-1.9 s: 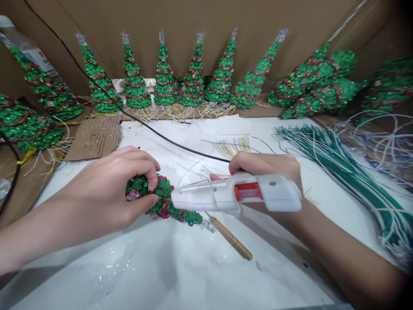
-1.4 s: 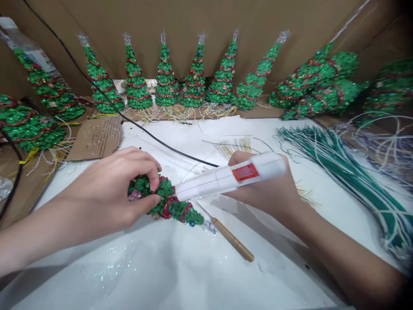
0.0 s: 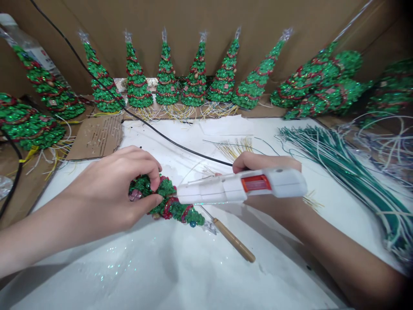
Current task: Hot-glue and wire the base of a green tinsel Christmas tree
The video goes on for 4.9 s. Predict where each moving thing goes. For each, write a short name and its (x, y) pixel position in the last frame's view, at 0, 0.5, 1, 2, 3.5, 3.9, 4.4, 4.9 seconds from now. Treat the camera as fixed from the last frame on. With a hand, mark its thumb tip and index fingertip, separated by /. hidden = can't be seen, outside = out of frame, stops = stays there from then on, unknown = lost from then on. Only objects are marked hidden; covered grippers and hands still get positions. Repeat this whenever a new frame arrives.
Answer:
white hot glue gun: (239, 188) (240, 196) (240, 201) (242, 204) stops
right hand: (234, 176)/(242, 183) (224, 170)/(242, 182) (228, 171)/(241, 183) (224, 171)/(243, 184) (227, 173)/(242, 185) (225, 171)/(242, 186) (238, 173)/(233, 184) (236, 173)/(233, 185)

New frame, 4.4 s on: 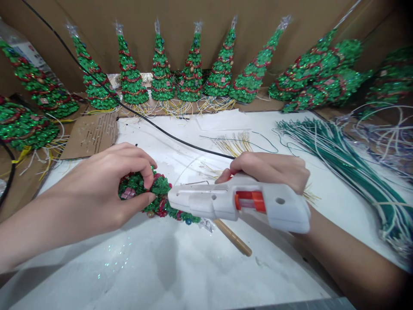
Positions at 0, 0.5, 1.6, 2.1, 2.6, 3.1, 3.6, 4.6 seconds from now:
white hot glue gun: (236, 201) (236, 200) (234, 193) (238, 193) (240, 194) (237, 197) (239, 198) (241, 201)
right hand: (233, 167)/(229, 179) (230, 167)/(229, 180) (232, 165)/(232, 178) (233, 163)/(234, 178) (221, 165)/(239, 173) (221, 167)/(236, 174) (218, 169)/(240, 177) (226, 166)/(245, 176)

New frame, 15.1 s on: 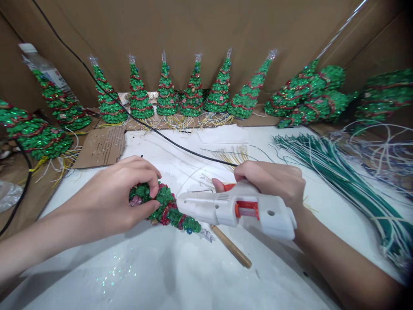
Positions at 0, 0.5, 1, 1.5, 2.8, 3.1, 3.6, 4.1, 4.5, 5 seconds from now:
white hot glue gun: (236, 208) (236, 208) (235, 207) (235, 207) (235, 204) (234, 203) (234, 203) (234, 202) (238, 197) (240, 194)
right hand: (220, 177)/(241, 185) (219, 177)/(241, 186) (219, 177)/(241, 186) (220, 177)/(242, 186) (219, 176)/(239, 186) (218, 177)/(241, 188) (219, 177)/(241, 187) (221, 176)/(241, 186) (222, 174)/(243, 182) (226, 171)/(245, 182)

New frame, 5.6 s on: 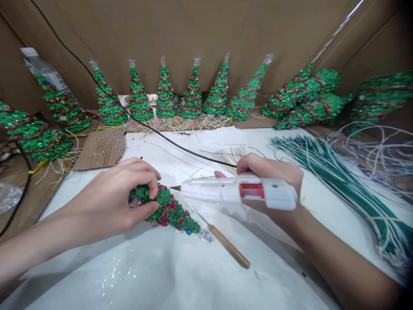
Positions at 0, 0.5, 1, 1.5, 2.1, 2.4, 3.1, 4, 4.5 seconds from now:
white hot glue gun: (238, 191) (223, 152) (228, 150) (227, 151) (225, 152) stops
green tinsel Christmas tree: (159, 208) (160, 207) (153, 210) (153, 210) (150, 213) (135, 219) (119, 219) stops
small bunch of yellow wires: hidden hidden hidden hidden hidden hidden hidden (247, 192) (284, 98)
left hand: (155, 201)/(151, 202) (157, 202)/(152, 201) (154, 188)/(156, 192) (155, 202)/(158, 190) (156, 198)/(157, 188) (152, 184)/(157, 184) (148, 175)/(155, 182) (135, 177)/(141, 179) (116, 161)/(125, 161)
right hand: (226, 169)/(243, 180) (231, 156)/(235, 151) (245, 155)/(240, 148) (247, 157)/(241, 147) (238, 160)/(231, 153) (207, 185)/(208, 182) (234, 132)/(228, 134) (242, 191)/(249, 200) (279, 144)/(270, 156)

